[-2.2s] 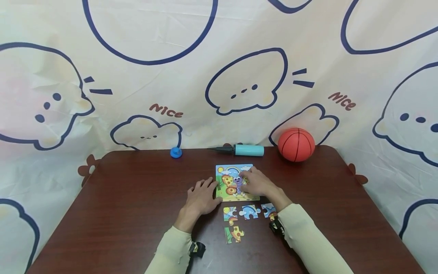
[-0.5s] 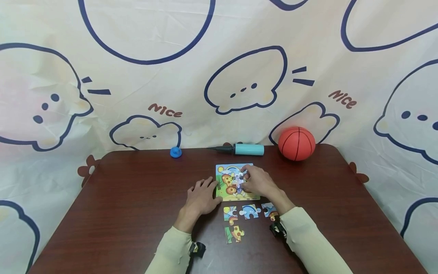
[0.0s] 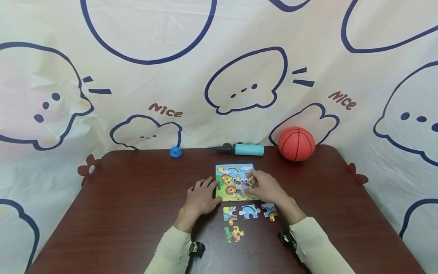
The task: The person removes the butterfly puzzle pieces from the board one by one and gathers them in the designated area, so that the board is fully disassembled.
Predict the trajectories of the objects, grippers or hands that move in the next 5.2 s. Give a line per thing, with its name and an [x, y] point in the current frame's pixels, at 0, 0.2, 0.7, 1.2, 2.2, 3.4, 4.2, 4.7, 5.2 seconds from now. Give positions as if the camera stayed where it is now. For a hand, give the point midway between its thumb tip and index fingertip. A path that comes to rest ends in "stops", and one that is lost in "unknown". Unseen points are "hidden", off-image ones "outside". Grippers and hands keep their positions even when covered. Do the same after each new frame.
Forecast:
puzzle piece with purple butterfly face: [244, 184] [246, 190] [250, 206] [251, 221] [254, 232] stops
right hand: [241, 186] [242, 191] [248, 206] [251, 222] [252, 227] [250, 191] [246, 182] stops

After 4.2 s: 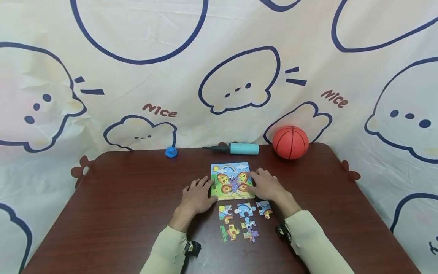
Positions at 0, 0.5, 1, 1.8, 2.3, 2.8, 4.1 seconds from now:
puzzle piece with yellow upper wing: [244, 179] [244, 179] [244, 179] [243, 178] [245, 178] [253, 189] [268, 225]
right hand: [242, 181] [240, 179] [241, 179] [240, 178] [242, 179] [251, 191] [267, 228]

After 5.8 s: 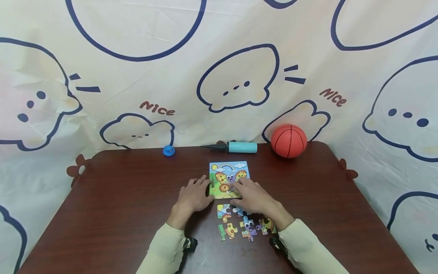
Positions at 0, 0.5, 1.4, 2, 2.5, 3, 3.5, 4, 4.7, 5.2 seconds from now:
green corner puzzle piece: [217, 193] [217, 193] [218, 190] [217, 188] [221, 190] [227, 204] [230, 218] [228, 237] [228, 255] [229, 255]
right hand: [225, 196] [218, 192] [218, 190] [218, 188] [221, 193] [225, 208] [229, 220] [229, 239] [230, 258] [227, 253]

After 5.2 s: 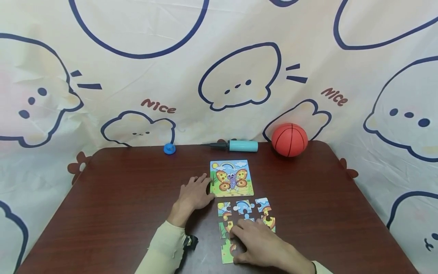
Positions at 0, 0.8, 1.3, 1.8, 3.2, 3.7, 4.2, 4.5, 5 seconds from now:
right hand: [228, 251] [232, 213] [237, 199] [235, 191] [229, 186] [230, 186] [228, 189] [227, 191] [231, 194]

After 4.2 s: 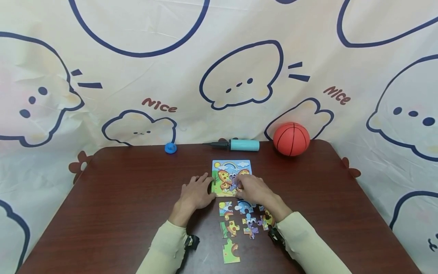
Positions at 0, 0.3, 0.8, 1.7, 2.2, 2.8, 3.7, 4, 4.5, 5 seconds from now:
puzzle piece with purple butterfly tail: [233, 189] [232, 189] [235, 190] [245, 211] [248, 228] [254, 248] stops
right hand: [230, 189] [228, 191] [232, 194] [245, 213] [248, 228] [254, 248] [250, 231] [250, 215] [250, 200] [245, 192]

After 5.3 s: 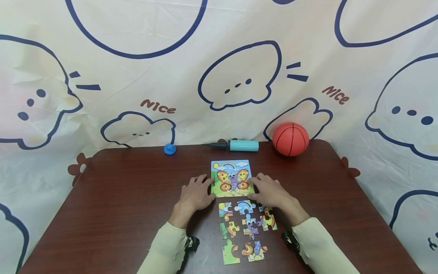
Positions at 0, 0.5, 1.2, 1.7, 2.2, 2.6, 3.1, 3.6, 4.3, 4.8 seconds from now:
corner puzzle piece with orange wing: [246, 189] [246, 189] [245, 188] [244, 187] [245, 186] [250, 195] [260, 211] [267, 232] [275, 246] [275, 245]
right hand: [242, 190] [242, 187] [242, 189] [240, 188] [244, 187] [250, 197] [259, 213] [265, 232] [275, 246] [269, 224]

